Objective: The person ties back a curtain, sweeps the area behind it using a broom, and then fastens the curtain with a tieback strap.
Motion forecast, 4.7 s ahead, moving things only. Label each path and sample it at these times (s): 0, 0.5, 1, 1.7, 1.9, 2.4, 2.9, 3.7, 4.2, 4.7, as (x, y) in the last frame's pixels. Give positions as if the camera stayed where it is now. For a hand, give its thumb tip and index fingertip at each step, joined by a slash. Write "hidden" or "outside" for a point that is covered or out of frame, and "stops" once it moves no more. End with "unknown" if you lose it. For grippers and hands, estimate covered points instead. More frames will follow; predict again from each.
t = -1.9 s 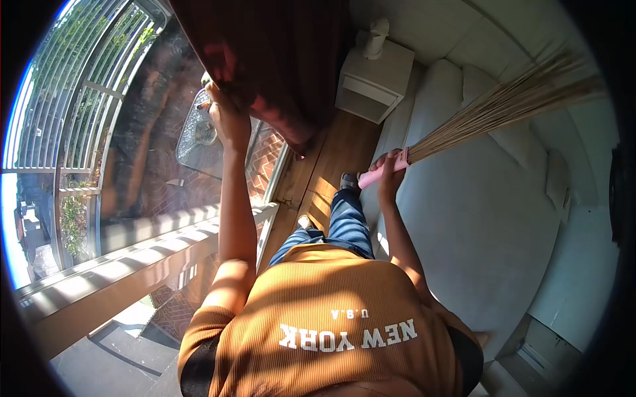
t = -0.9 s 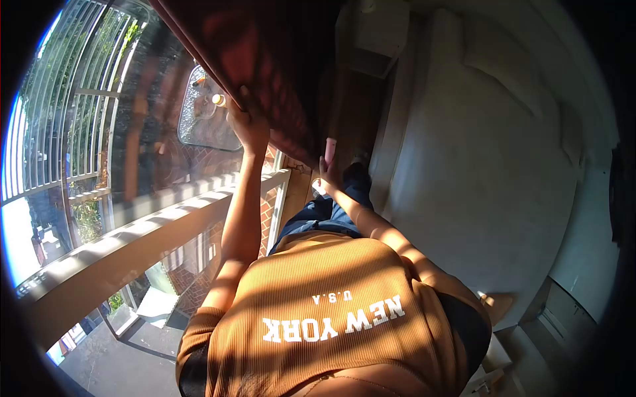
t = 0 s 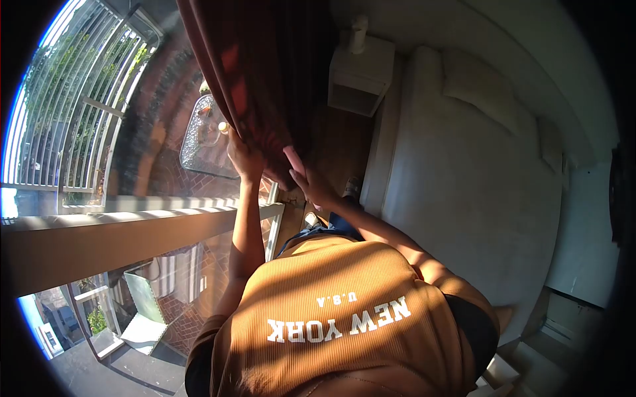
dark red curtain: (263, 74) (235, 70) (256, 58) (277, 58) (274, 59) (262, 75) (246, 102) (229, 121) (217, 99) (216, 76)
stick broom with pink handle: (276, 129) (387, 56) (325, 164) (326, 101) (325, 175) (380, 82) (339, 186) (324, 202) (383, 24) (360, 141)
left hand: (244, 125)/(239, 120) (210, 134)/(201, 122) (247, 121)/(256, 135) (278, 89)/(260, 84) (263, 88)/(268, 96) (284, 136)/(260, 121) (237, 155)/(243, 159) (227, 201)/(228, 195) (230, 200)/(229, 193) (230, 168)/(229, 164)
right hand: (293, 174)/(299, 168) (404, 107)/(391, 119) (335, 182)/(335, 185) (324, 148)/(323, 146) (336, 193)/(342, 203) (371, 134)/(372, 142) (352, 195)/(348, 211) (332, 210)/(330, 214) (374, 72)/(349, 70) (371, 163)/(370, 182)

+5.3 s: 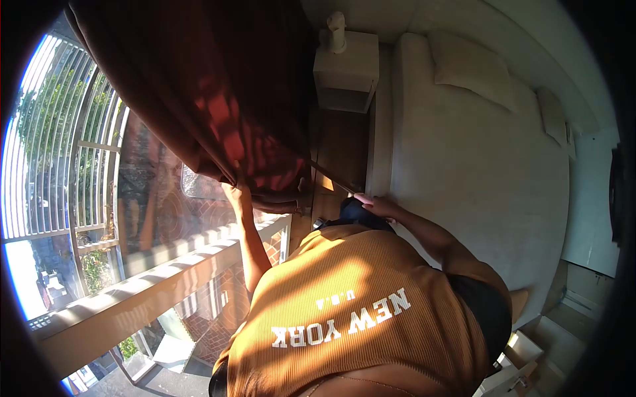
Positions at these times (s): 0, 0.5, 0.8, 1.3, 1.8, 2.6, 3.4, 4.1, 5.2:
dark red curtain: (219, 99) (219, 86) (240, 105) (208, 147) (221, 147) (192, 83) (194, 106) (218, 106) (233, 103)
stick broom with pink handle: (328, 176) (387, 89) (319, 193) (357, 135) (322, 213) (264, 145) (278, 122) (313, 126) (324, 134)
left hand: (237, 163)/(241, 171) (244, 169)/(236, 164) (269, 166)/(270, 170) (216, 213)/(218, 204) (248, 207)/(253, 219) (241, 203)/(246, 207) (227, 199)/(236, 211) (238, 184)/(243, 189) (272, 175)/(269, 170)
right hand: (362, 205)/(357, 191) (388, 131)/(380, 140) (325, 211)/(330, 220) (359, 167)/(358, 181) (325, 229)/(330, 242) (300, 188)/(304, 187) (306, 169)/(313, 173) (331, 180)/(332, 189) (334, 185)/(334, 190)

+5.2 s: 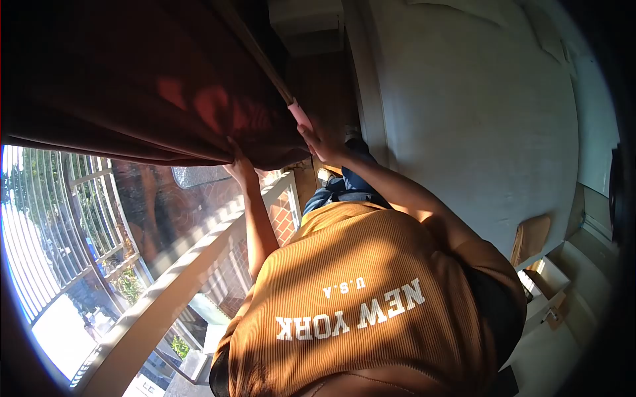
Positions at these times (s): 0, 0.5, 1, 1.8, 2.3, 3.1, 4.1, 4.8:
dark red curtain: (169, 84) (167, 116) (176, 132) (180, 160) (163, 137) (148, 93) (174, 26) (157, 45)
stick broom with pink handle: (275, 77) (333, 104) (305, 127) (315, 125) (277, 60) (322, 65) (322, 105) (232, 93)
left hand: (231, 139)/(229, 135) (204, 188)/(202, 179) (210, 210)/(208, 194) (204, 239)/(202, 219) (213, 228)/(208, 218) (215, 186)/(201, 184) (148, 47)/(128, 58) (170, 82)/(152, 84)
right hand: (302, 129)/(307, 133) (347, 118)/(351, 138) (323, 162)/(329, 164) (324, 161)/(332, 163) (307, 94)/(311, 113) (354, 88)/(360, 108) (397, 142)/(396, 131) (272, 130)/(279, 126)

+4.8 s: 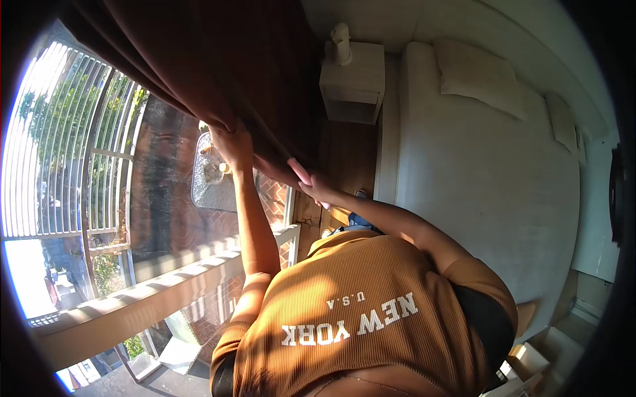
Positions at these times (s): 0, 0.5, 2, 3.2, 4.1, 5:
dark red curtain: (234, 79) (229, 86) (210, 228) (186, 200) (191, 152) (218, 176)
stick broom with pink handle: (275, 142) (358, 88) (335, 217) (303, 109) (315, 52) (335, 151)
left hand: (235, 118)/(218, 111) (216, 127)/(196, 120) (205, 291)/(179, 264) (208, 273)/(180, 259) (209, 246)/(188, 237) (219, 239)/(206, 229)
right hand: (301, 186)/(306, 184) (373, 148)/(376, 150) (352, 218)/(353, 225) (313, 178)/(296, 171) (325, 99)/(314, 109) (332, 200)/(335, 201)

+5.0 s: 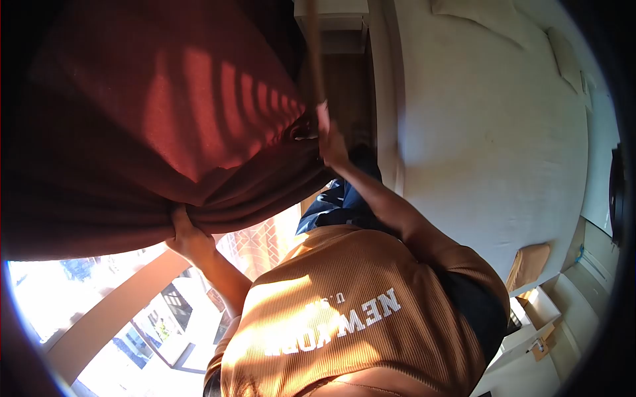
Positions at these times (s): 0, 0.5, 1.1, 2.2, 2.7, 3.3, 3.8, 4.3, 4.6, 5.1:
dark red curtain: (164, 124) (165, 158) (146, 163) (128, 79) (189, 3) (165, 15) (169, 27) (163, 51) (140, 92) (136, 130)
stick broom with pink handle: (317, 74) (334, 81) (299, 166) (343, 60) (314, 105) outside (320, 104) (309, 20) (329, 134) (346, 10)
left hand: (177, 201)/(163, 193) (164, 241)/(152, 234) (173, 253)/(157, 245) (174, 167)/(163, 162) (179, 23)/(152, 34) (172, 61)/(165, 59) (182, 59)/(170, 58) (201, 80)/(180, 73) (144, 156)/(144, 139) (118, 192)/(120, 170)
right hand: (321, 130)/(326, 132) (354, 101)/(350, 118) (318, 173)/(325, 184) (374, 92)/(381, 104) (389, 129)/(383, 119) (376, 4)/(372, 19) (332, 118)/(338, 131) (315, 67)/(319, 78) (328, 149)/(334, 159) (332, 60)/(331, 70)

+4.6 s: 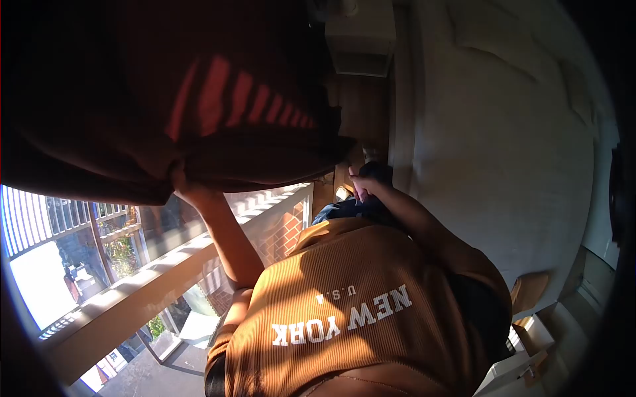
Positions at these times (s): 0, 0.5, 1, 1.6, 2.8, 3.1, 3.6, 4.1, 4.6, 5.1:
dark red curtain: (179, 99) (175, 139) (167, 126) (161, 101) (177, 115) (186, 127) (196, 181) (196, 211) (183, 199) (156, 194)
stick broom with pink handle: (348, 157) (380, 44) (342, 120) (290, 116) (369, 130) (343, 31) (332, 156) (355, 96) (362, 80) (312, 138)
left hand: (178, 164)/(178, 146) (151, 197)/(155, 176) (170, 212)/(168, 192) (203, 169)/(184, 164) (205, 194)/(190, 183) (211, 207)/(198, 194) (203, 272)/(195, 257) (217, 319)/(206, 310) (226, 321)/(232, 300) (233, 318)/(237, 295)
right hand: (345, 171)/(350, 181) (362, 91)/(359, 99) (359, 129)/(355, 139) (328, 158)/(334, 142) (396, 144)/(412, 157) (354, 77)/(355, 86) (353, 153)/(349, 161) (335, 151)/(340, 142) (390, 115)/(375, 131) (345, 178)/(355, 186)

